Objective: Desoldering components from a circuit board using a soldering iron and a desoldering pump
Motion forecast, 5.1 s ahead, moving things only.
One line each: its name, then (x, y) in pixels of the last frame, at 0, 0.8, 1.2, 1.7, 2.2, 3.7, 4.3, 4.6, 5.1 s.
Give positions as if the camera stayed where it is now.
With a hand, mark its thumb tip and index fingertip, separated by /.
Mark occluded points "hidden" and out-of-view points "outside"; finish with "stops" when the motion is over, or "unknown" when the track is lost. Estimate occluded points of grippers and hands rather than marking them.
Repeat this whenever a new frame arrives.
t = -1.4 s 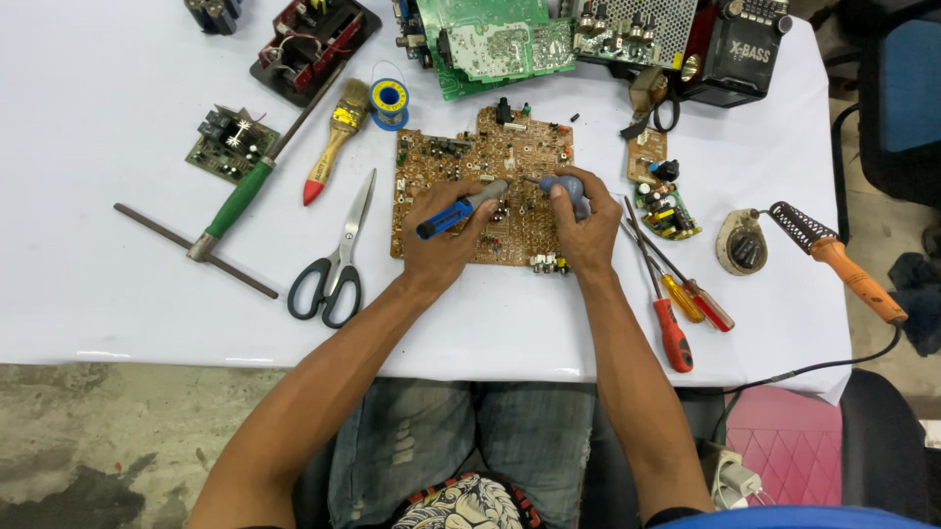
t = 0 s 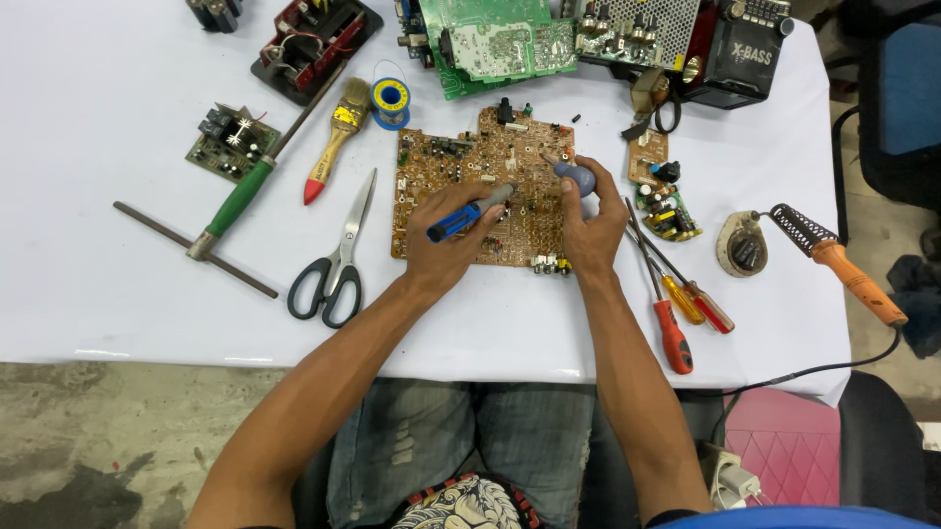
blue and grey desoldering pump: (470, 212) (463, 207) (463, 207) (459, 175) (451, 173) (460, 179) (463, 178) (460, 175) (466, 182)
blue-grey handled soldering tool: (575, 176) (543, 189) (559, 169) (548, 167) (545, 170) (541, 170) (547, 171) (551, 171) (560, 164)
left hand: (503, 208)/(490, 193) (491, 200)/(479, 187) (491, 198)/(480, 186) (493, 170)/(479, 159) (476, 163)/(465, 160) (489, 171)/(476, 162) (493, 175)/(480, 161) (490, 172)/(478, 161) (497, 179)/(485, 164)
right hand: (568, 179)/(577, 157) (535, 197)/(542, 171) (551, 176)/(556, 151) (536, 176)/(545, 152) (539, 173)/(545, 152) (533, 175)/(539, 153) (539, 173)/(545, 152) (546, 171)/(549, 152) (552, 166)/(557, 148)

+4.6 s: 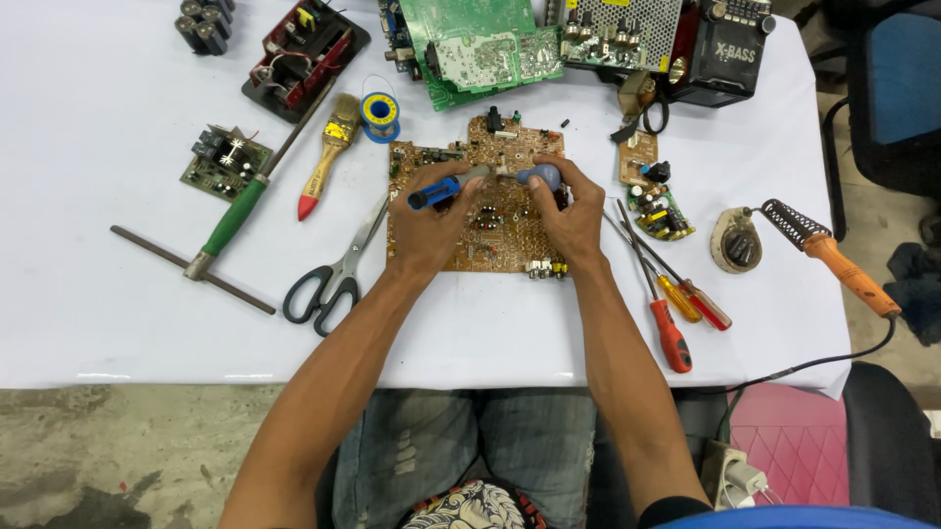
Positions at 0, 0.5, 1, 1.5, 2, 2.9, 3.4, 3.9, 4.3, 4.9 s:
blue-grey handled soldering tool: (538, 176) (547, 170) (561, 168) (560, 166) (547, 168) (521, 175) (541, 165) (538, 169) (541, 171) (528, 176)
right hand: (534, 177)/(536, 158) (539, 171)/(544, 153) (554, 168)/(558, 153) (552, 167)/(557, 152) (541, 172)/(545, 151) (514, 188)/(520, 158) (530, 175)/(543, 146) (528, 174)/(538, 151) (534, 174)/(539, 155) (520, 182)/(525, 156)

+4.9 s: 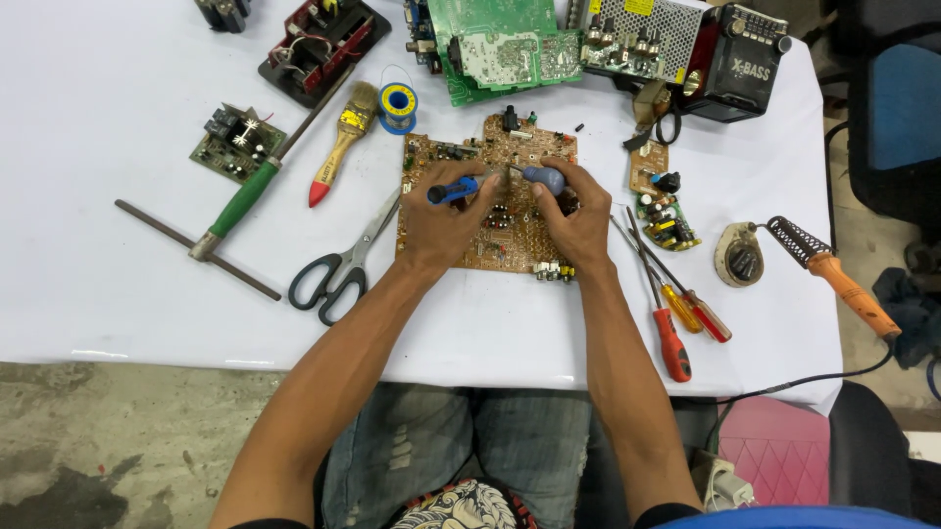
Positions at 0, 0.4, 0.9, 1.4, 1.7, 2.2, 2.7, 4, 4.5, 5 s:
blue and grey desoldering pump: (465, 185) (446, 175) (442, 173) (448, 175) (441, 174) (441, 172) (439, 172) (434, 166) (446, 174) (448, 177)
blue-grey handled soldering tool: (544, 178) (540, 175) (537, 176) (533, 179) (534, 180) (533, 181) (543, 181) (541, 186) (540, 197) (548, 187)
left hand: (497, 177)/(483, 172) (477, 162)/(465, 157) (471, 157)/(458, 159) (479, 163)/(465, 163) (473, 162)/(459, 163) (474, 158)/(458, 164) (473, 161)/(458, 166) (466, 159)/(453, 171) (479, 168)/(465, 179) (486, 174)/(472, 179)
right hand: (536, 183)/(543, 158) (531, 185)/(543, 153) (525, 186)/(539, 155) (525, 188)/(534, 160) (526, 188)/(534, 163) (524, 190)/(534, 163) (533, 183)/(541, 160) (531, 188)/(537, 167) (529, 197)/(531, 179) (539, 187)/(541, 171)

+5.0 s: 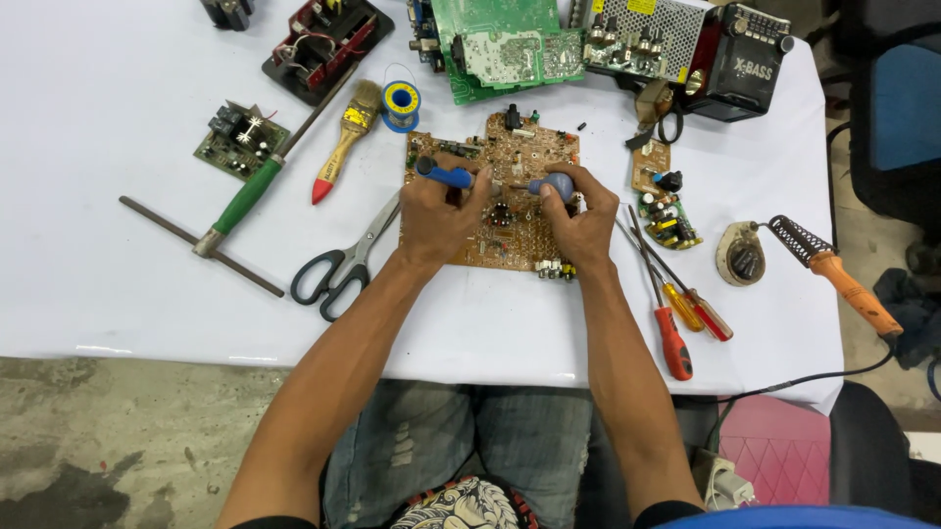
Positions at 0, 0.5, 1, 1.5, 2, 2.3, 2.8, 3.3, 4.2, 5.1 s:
blue and grey desoldering pump: (451, 175) (452, 173) (463, 176) (464, 181) (469, 183) (466, 181) (473, 187) (473, 188) (479, 193) (484, 196)
blue-grey handled soldering tool: (551, 185) (548, 189) (546, 181) (549, 179) (549, 175) (552, 177) (561, 176) (565, 181) (573, 180) (573, 174)
left hand: (490, 172)/(475, 177) (489, 168)/(474, 172) (498, 177)/(483, 175) (500, 171)/(487, 165) (504, 177)/(491, 166) (501, 176)/(488, 165) (508, 181)/(496, 174) (506, 180)/(495, 172) (512, 187)/(503, 178) (518, 194)/(511, 180)
right hand: (542, 185)/(544, 169) (540, 189)/(542, 173) (539, 181)/(543, 163) (542, 179)/(547, 159) (540, 179)/(548, 154) (544, 178)/(550, 156) (551, 177)/(558, 158) (557, 174)/(560, 162) (564, 174)/(568, 163) (564, 173)/(571, 157)

